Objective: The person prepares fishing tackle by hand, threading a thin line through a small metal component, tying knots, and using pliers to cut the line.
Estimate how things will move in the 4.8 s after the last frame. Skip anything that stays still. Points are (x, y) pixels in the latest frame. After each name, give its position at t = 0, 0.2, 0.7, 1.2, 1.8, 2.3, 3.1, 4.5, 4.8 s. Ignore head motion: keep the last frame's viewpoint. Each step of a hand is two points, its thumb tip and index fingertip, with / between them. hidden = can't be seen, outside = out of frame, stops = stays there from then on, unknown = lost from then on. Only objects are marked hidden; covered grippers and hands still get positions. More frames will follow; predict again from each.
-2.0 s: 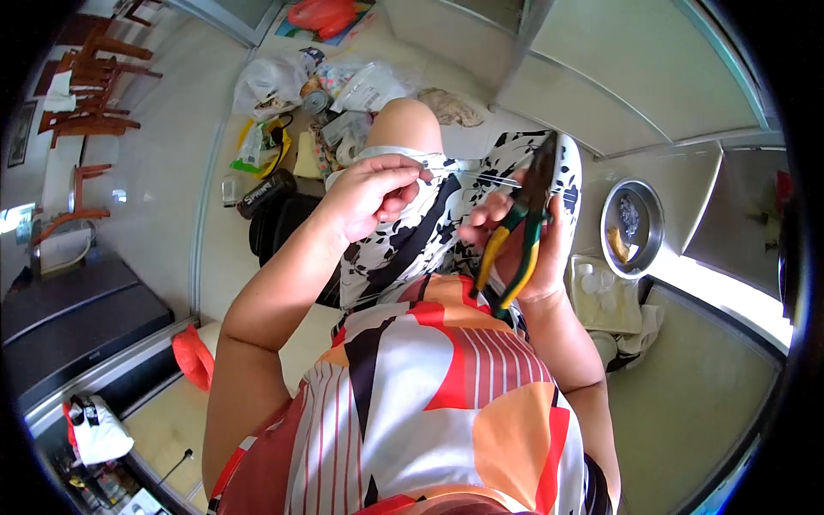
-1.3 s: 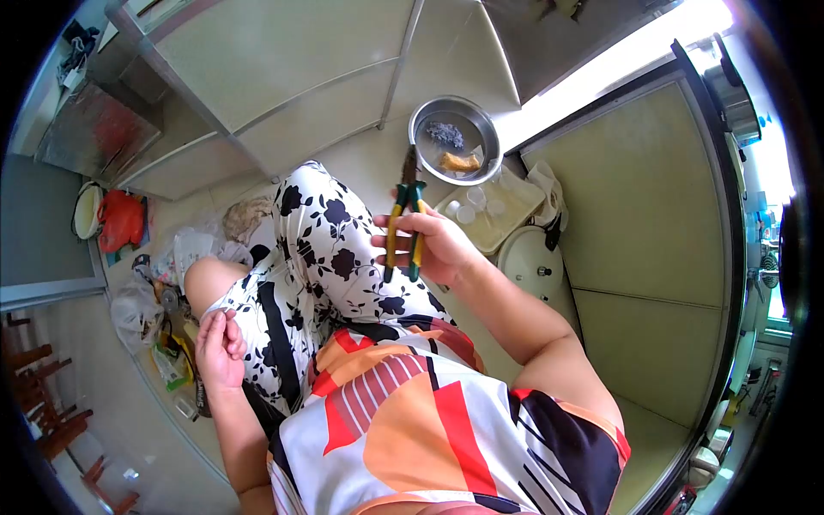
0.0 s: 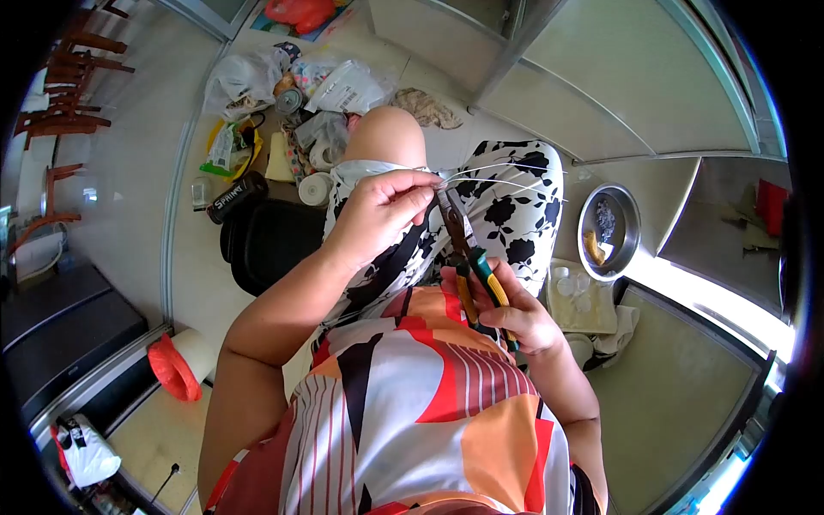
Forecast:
green and yellow pliers: (469, 255) (468, 257) (468, 258) (464, 255) (463, 255) (466, 254) (441, 254) (454, 283) (451, 287)
thin line with small metal component: (474, 176) (472, 180) (471, 186) (461, 193) (420, 197) (426, 196) (405, 175) (394, 182) (392, 192)
left hand: (428, 196)/(444, 184) (430, 200)/(445, 184) (430, 206)/(440, 182) (423, 207)/(432, 176) (408, 200)/(412, 188) (409, 200)/(412, 191) (381, 178)/(390, 164) (364, 196)/(367, 187) (364, 209)/(367, 192)
right hand: (485, 322)/(471, 271) (481, 319)/(469, 270) (482, 317)/(469, 272) (475, 307)/(467, 273) (477, 308)/(464, 263) (478, 305)/(467, 263) (468, 306)/(446, 259) (477, 303)/(468, 281) (430, 264)/(424, 213)

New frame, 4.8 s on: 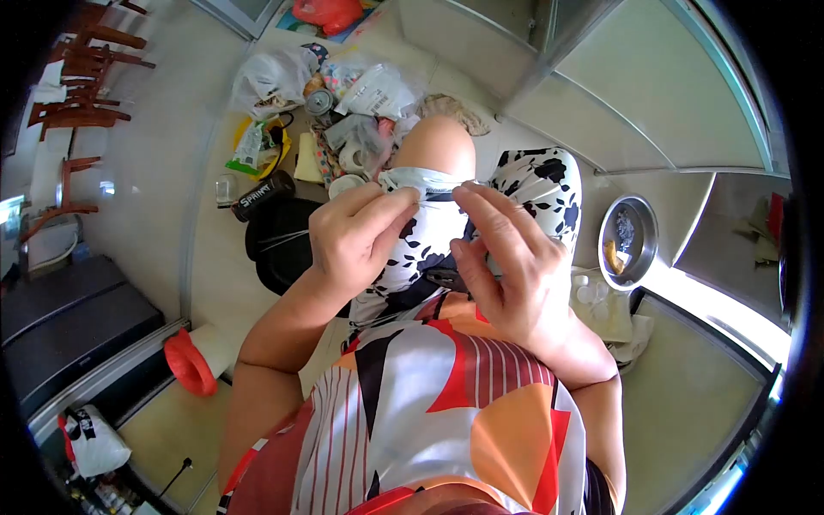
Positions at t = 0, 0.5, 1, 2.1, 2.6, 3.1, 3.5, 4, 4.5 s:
thin line with small metal component: (434, 194) (420, 210) (428, 214) (455, 228) (453, 235) (456, 217) (532, 132) (518, 107) (570, 155)
left hand: (405, 209)/(410, 194) (394, 217)/(402, 199) (408, 218)/(418, 201) (429, 237)/(432, 222) (425, 239)/(432, 231) (430, 267)/(436, 261) (433, 246)/(433, 245) (448, 225)/(442, 223) (465, 239)/(468, 234)
right hand: (467, 261)/(465, 214) (443, 228)/(446, 209) (448, 229)/(451, 218) (468, 249)/(468, 239) (471, 250)/(478, 245) (471, 269)/(481, 260) (486, 266)/(498, 252) (475, 261)/(485, 251) (492, 296)/(507, 288)

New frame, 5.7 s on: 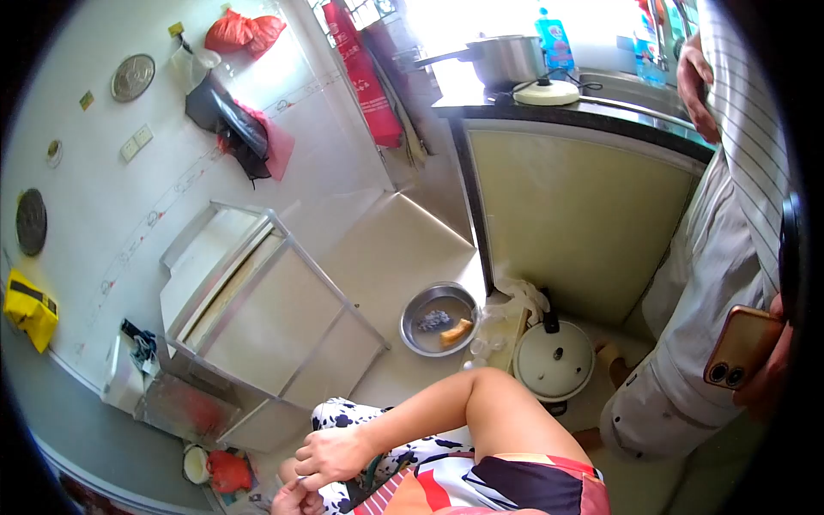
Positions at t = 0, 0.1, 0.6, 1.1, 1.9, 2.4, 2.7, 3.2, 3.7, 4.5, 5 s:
thin line with small metal component: hidden hidden hidden (269, 421) (279, 468) (286, 451) (288, 453) stops
left hand: (300, 476)/(307, 488) (298, 478)/(304, 485) (304, 482)/(303, 482) (284, 479)/(287, 483) (280, 475)/(285, 477) (284, 479)/(287, 480) (286, 480)/(290, 481) (289, 483)/(293, 483) stops
right hand: (324, 486)/(318, 476) (321, 487)/(315, 477) (308, 480)/(303, 472) (342, 185)/(358, 170) (284, 463)/(271, 463) (294, 473)/(284, 468) (296, 475)/(286, 470) (299, 475)/(287, 472) (291, 475)/(295, 474) (290, 472)/(292, 469) (312, 466)/(304, 462)

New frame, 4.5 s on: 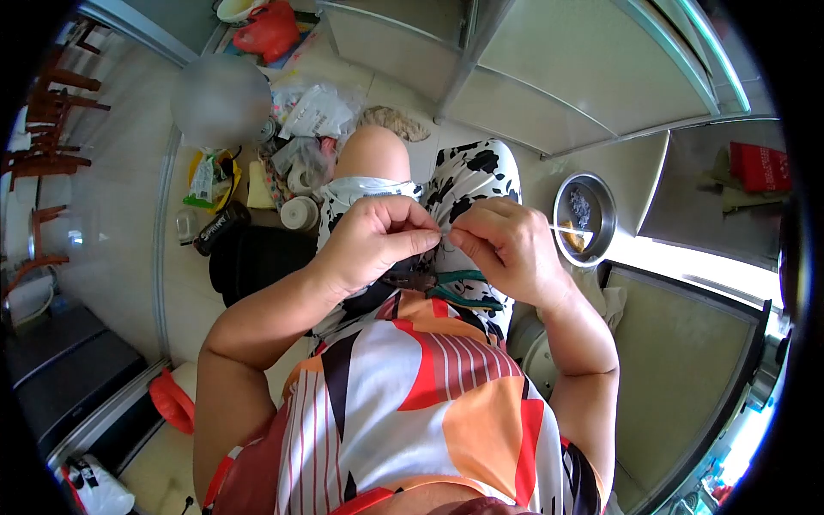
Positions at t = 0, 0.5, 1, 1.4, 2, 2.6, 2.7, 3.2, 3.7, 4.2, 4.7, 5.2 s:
green and yellow pliers: (431, 283) (431, 283) (434, 281) (459, 295) (469, 274) (459, 253) (459, 253) (460, 249) (466, 253) (473, 252) (471, 251) (455, 276)
thin line with small metal component: (502, 227) (478, 191) (464, 168) (467, 139) (485, 172) (467, 192) (462, 195) (459, 195) (463, 206) (464, 219) (463, 220) (417, 250)
left hand: (433, 239)/(436, 234) (417, 212)/(419, 213) (385, 193)/(391, 192) (340, 185)/(344, 178) (380, 196)/(385, 192) (400, 214)/(403, 213) (399, 215)/(402, 213) (398, 213)/(401, 214) (396, 221)/(398, 219) (396, 227)/(399, 226) (395, 234)/(402, 238) (380, 234)/(379, 232)
right hand: (460, 239)/(466, 235) (476, 251)/(481, 238) (451, 301)/(455, 292) (465, 333)/(457, 303) (458, 301)/(456, 274) (454, 278)/(460, 257) (453, 275)/(460, 257) (455, 271)/(467, 258) (465, 272)/(476, 259) (476, 268)/(488, 258) (477, 270)/(490, 258) (461, 292)/(454, 297)

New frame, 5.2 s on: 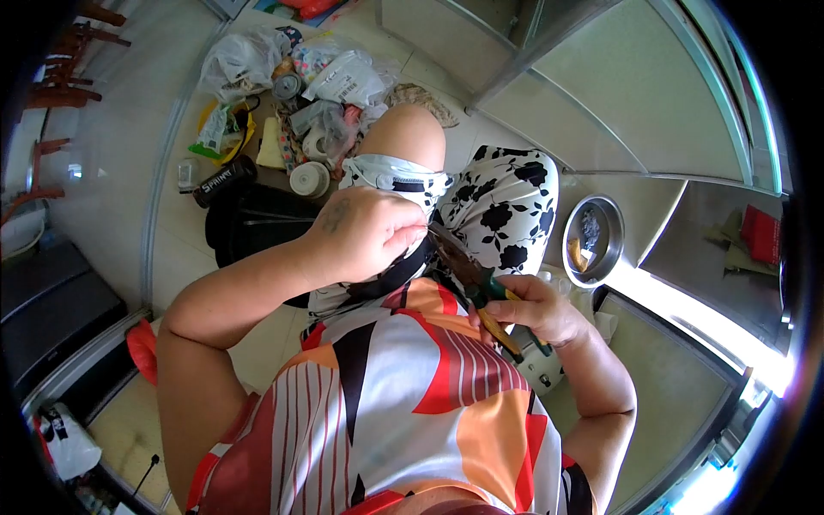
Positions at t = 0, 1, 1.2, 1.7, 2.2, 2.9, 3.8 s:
green and yellow pliers: (480, 286) (483, 269) (484, 273) (487, 268) (477, 266) (469, 269) (454, 270)
thin line with small metal component: (451, 254) (489, 290) (483, 302) (488, 286) (470, 253) (459, 256) (463, 222)
left hand: (414, 229)/(412, 226) (392, 284)/(398, 295) (397, 291)/(391, 304) (401, 282)/(396, 294) (403, 262)/(395, 268) (394, 259)/(392, 263) (390, 247)/(387, 250)
right hand: (487, 307)/(478, 309) (492, 295)/(505, 271) (493, 298)/(505, 275) (495, 294)/(518, 278) (482, 287)/(499, 278) (477, 293)/(491, 282) (463, 303)/(464, 288)

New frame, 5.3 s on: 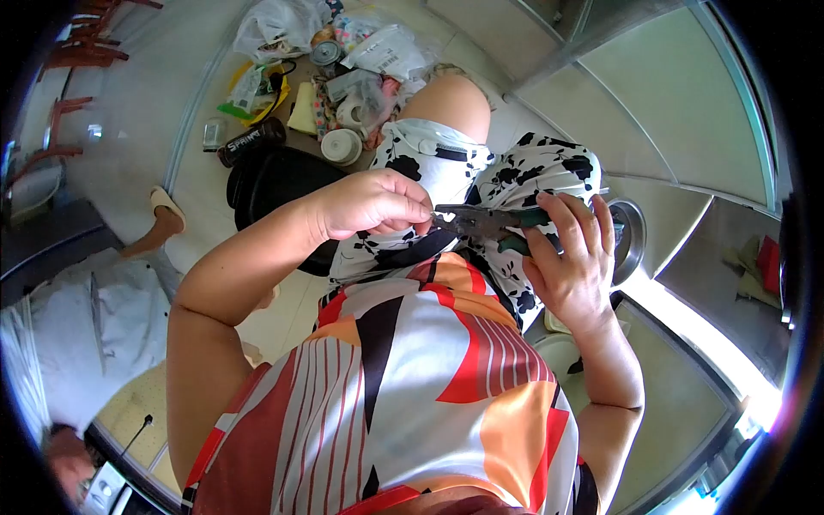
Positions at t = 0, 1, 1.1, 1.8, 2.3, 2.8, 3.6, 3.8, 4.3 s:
green and yellow pliers: (505, 225) (493, 231) (495, 238) (480, 230) (530, 220) (499, 237) (512, 232) (514, 232) (505, 248)
thin line with small metal component: (435, 216) (424, 225) (286, 215) (415, 178) (532, 157) (562, 137) (551, 222) (511, 224) (539, 172)
left hand: (428, 216)/(421, 236) (416, 235)/(411, 242) (417, 241)/(414, 243) (410, 220)/(407, 228) (394, 167)/(394, 183) (407, 170)/(412, 195) (429, 217)/(420, 243) (429, 217)/(420, 242) (423, 190)/(424, 209)
right hand: (537, 260)/(536, 235) (522, 258)/(532, 243) (520, 263)/(529, 247) (509, 253)/(516, 231) (533, 280)/(518, 255) (519, 281)/(509, 253) (535, 268)/(534, 241) (537, 263)/(538, 239) (514, 285)/(521, 274)

